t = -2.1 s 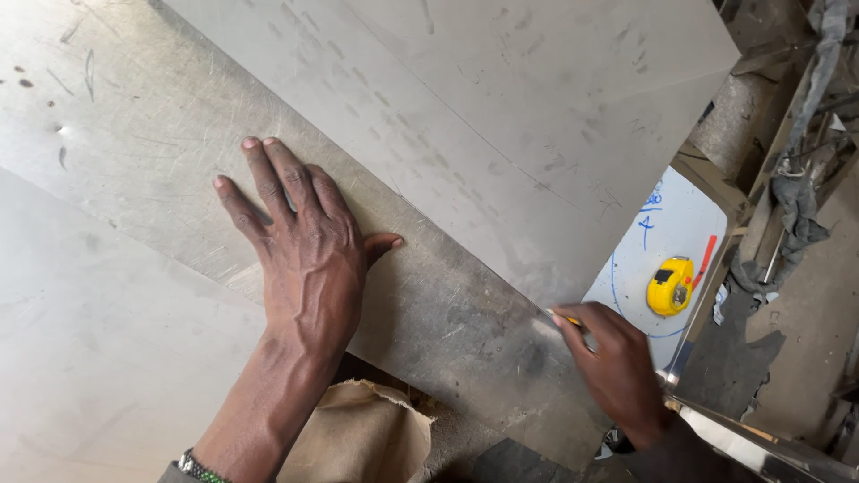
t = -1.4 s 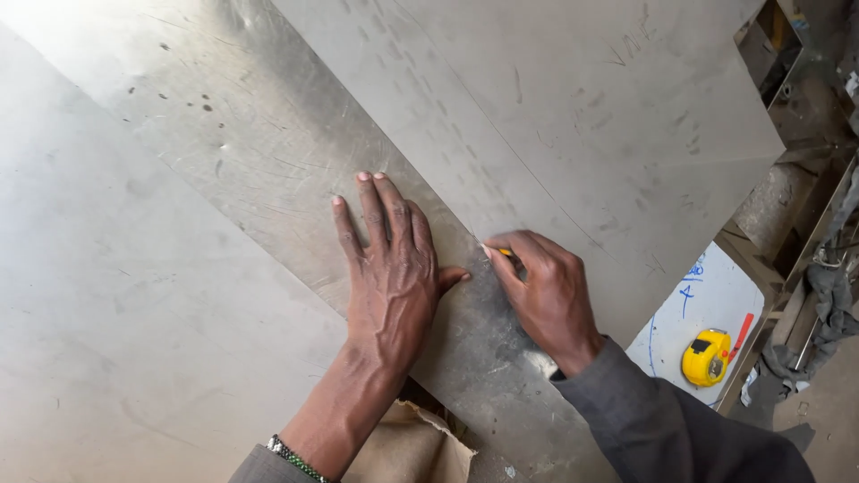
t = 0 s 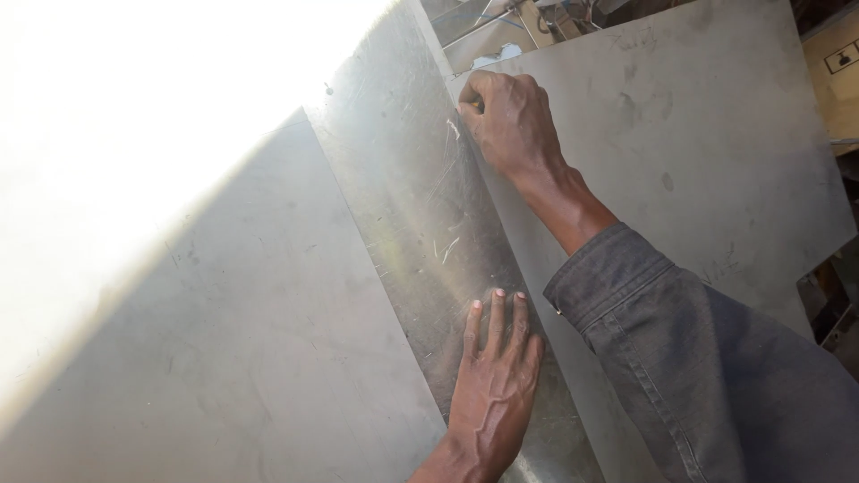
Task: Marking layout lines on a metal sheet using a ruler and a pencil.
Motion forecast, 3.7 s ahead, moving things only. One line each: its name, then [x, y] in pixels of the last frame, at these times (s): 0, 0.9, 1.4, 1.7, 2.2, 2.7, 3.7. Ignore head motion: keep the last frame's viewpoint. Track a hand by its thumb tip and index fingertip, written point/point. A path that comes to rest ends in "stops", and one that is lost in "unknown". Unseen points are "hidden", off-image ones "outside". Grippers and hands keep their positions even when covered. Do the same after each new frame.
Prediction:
long steel straightedge strip: [436, 241] [425, 240] [429, 240] [428, 236] [434, 242] [429, 246] [488, 320]
short yellow pencil: [476, 105] [542, 273] [578, 368] [530, 256] [499, 165] hidden hidden
left hand: [525, 368]/[524, 344] [524, 367]/[532, 329] [514, 352]/[519, 342] [524, 381]/[519, 342] [519, 354]/[523, 342] [512, 359]/[522, 338] [538, 382]/[532, 344]
right hand: [466, 106]/[469, 110] [449, 53]/[465, 67] [565, 370]/[563, 370] [516, 255]/[523, 259] [487, 162]/[495, 169] [484, 119]/[507, 122] outside

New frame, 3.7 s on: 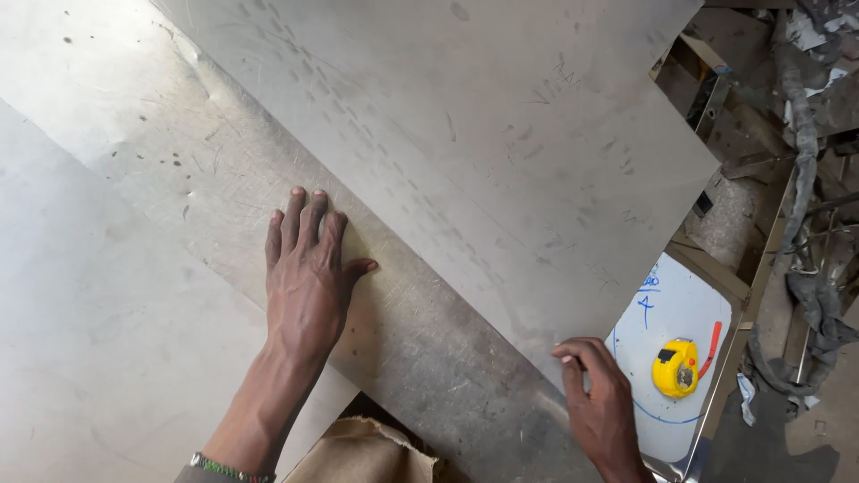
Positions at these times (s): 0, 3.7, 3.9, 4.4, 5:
long steel straightedge strip: [275, 215] [447, 170] [467, 168] [514, 155] [503, 151]
left hand: [369, 260]/[339, 224] [354, 81]/[335, 74] [362, 71]/[347, 78] [356, 94]/[349, 89] [499, 197]/[478, 208]
right hand: [563, 362]/[551, 356] [667, 423]/[659, 424] [675, 392]/[668, 410] [711, 294]/[727, 334] [724, 209]/[706, 219]

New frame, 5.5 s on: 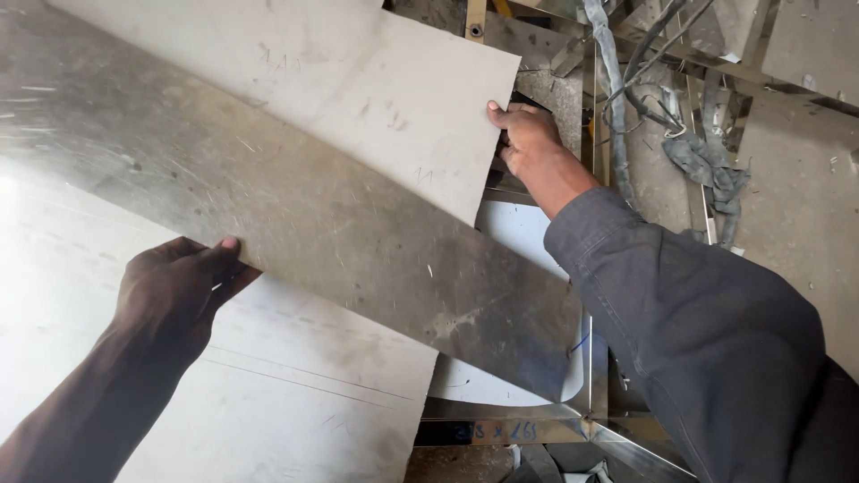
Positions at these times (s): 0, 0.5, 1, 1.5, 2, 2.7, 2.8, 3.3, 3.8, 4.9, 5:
long steel straightedge strip: [235, 181] [224, 194] [255, 192] [286, 129] [294, 130] [241, 168] [245, 173] [256, 177] [299, 184] [406, 196] [406, 196]
short yellow pencil: hidden hidden [554, 160] [525, 132] [501, 142] [491, 192] [491, 196] [515, 197] [606, 338] [558, 357] [558, 355]
large notched metal sheet: [107, 268] [114, 303] [128, 270] stops
left hand: [237, 237]/[222, 262] [243, 276]/[242, 274] [323, 278]/[308, 291] [353, 201]/[351, 203] [337, 183]/[337, 199] [325, 237]/[330, 258] [338, 252]/[344, 268] [335, 260]/[340, 289] [334, 285]/[313, 200] [525, 377]/[532, 364] [512, 383]/[516, 374]
right hand: [484, 108]/[498, 107] [552, 147]/[557, 155] [542, 161]/[537, 158] [504, 131]/[503, 133] [479, 156]/[488, 137] [468, 188]/[482, 196] [465, 190]/[481, 201] [501, 192]/[500, 187] [593, 327]/[592, 323] [531, 349]/[553, 328] [527, 350]/[560, 323]

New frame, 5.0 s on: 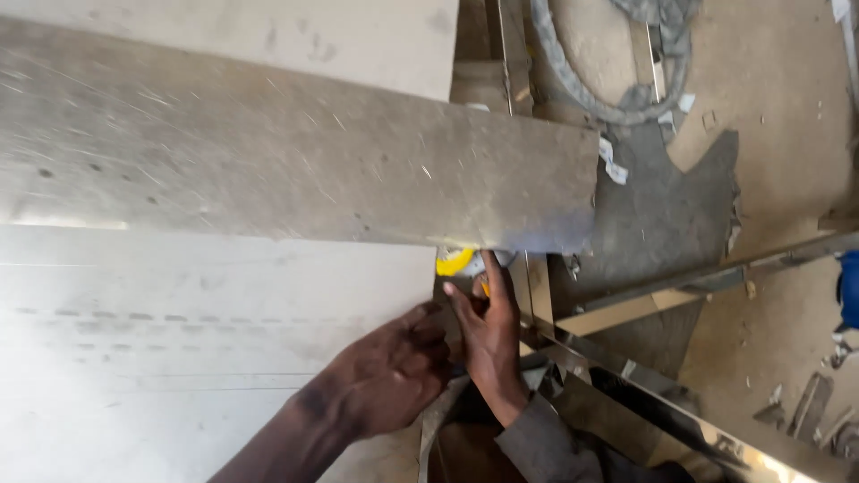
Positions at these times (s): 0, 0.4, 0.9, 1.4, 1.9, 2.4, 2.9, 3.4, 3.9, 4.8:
long steel straightedge strip: [228, 150] [228, 150] [228, 150] [118, 150] [23, 194] outside outside outside outside outside
short yellow pencil: [485, 288] [512, 327] [552, 384] hidden hidden hidden hidden hidden [404, 211] [402, 208]
yellow tape measure with red strap: [456, 260] [456, 258] [525, 347] [274, 366] stops
left hand: [430, 343]/[432, 334] [409, 358]/[451, 315] [429, 297]/[418, 296] [168, 211]/[116, 136] [182, 282]/[142, 215] outside outside outside outside outside
right hand: [449, 293]/[483, 250] [429, 276]/[466, 255] [494, 387]/[540, 337] [345, 307]/[327, 280] [375, 217]/[368, 169] [397, 196]/[368, 152] [391, 166]/[367, 127] [396, 167]/[381, 139] [388, 187]/[389, 179] [390, 184]/[384, 179]

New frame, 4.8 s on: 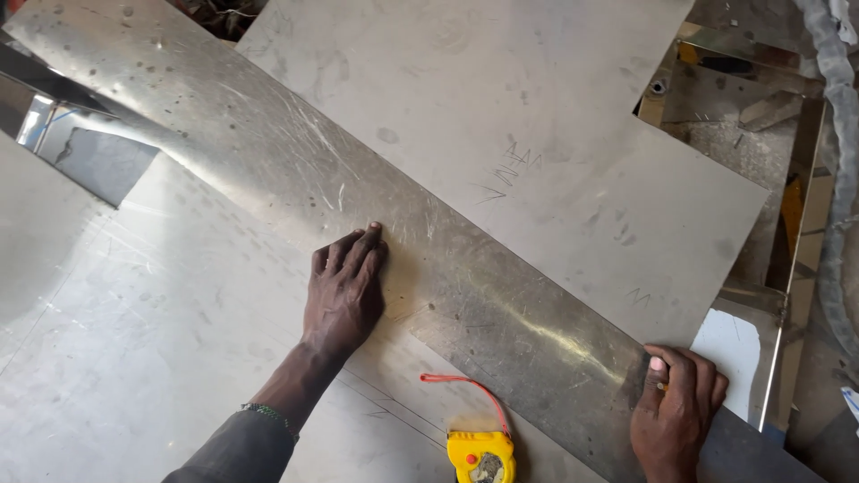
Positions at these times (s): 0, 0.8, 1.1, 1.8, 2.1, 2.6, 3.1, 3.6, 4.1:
long steel straightedge strip: [383, 239] [387, 238] [419, 246] [428, 196] [442, 182] [435, 173] [444, 175] stops
short yellow pencil: [662, 386] [662, 381] [659, 358] [653, 312] [657, 300] [656, 297] [663, 290] [665, 278] [653, 295]
left hand: [364, 270]/[383, 244] [384, 279]/[391, 242] [429, 301]/[406, 233] [450, 242]/[429, 189] [422, 202]/[413, 155] [366, 165]/[340, 122] [370, 166]/[344, 124] stops
right hand: [662, 363]/[650, 352] [661, 359]/[653, 348] [620, 377]/[611, 336] [650, 301]/[660, 261] [654, 291]/[663, 249] [653, 290]/[664, 244] [662, 280]/[667, 240] [667, 268]/[665, 231] [651, 279]/[661, 241]

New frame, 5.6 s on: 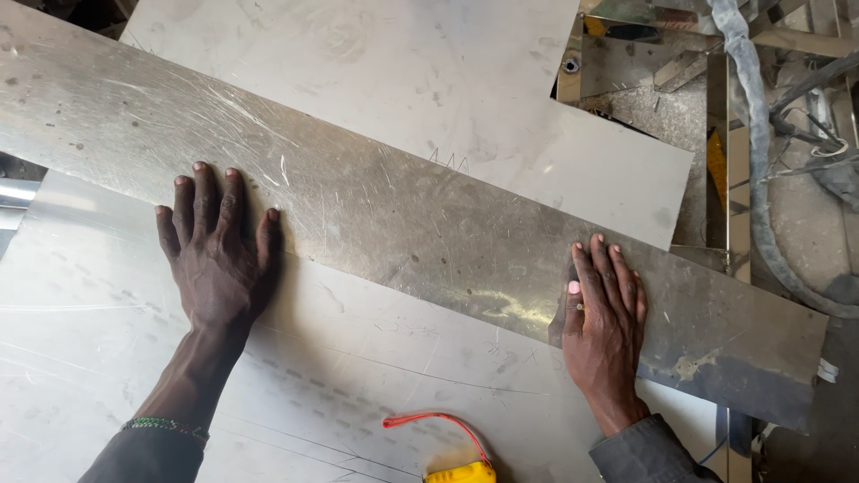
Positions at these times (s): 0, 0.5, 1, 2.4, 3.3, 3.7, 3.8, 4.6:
short yellow pencil: [580, 307] [580, 306] [579, 305] [580, 307] [603, 308] [578, 218] [514, 171] [461, 164]
left hand: [271, 215]/[233, 172] [269, 216]/[233, 172] [269, 216]/[232, 172] [261, 220]/[228, 184] [293, 213]/[221, 180] [314, 216]/[223, 185] [318, 220]/[222, 187] [334, 229]/[226, 192]
right hand: [576, 287]/[576, 247] [576, 286]/[576, 246] [575, 287]/[576, 248] [577, 286]/[575, 246] [593, 284]/[591, 250] [582, 222]/[557, 217] [516, 182]/[504, 158] [458, 166]/[458, 172]

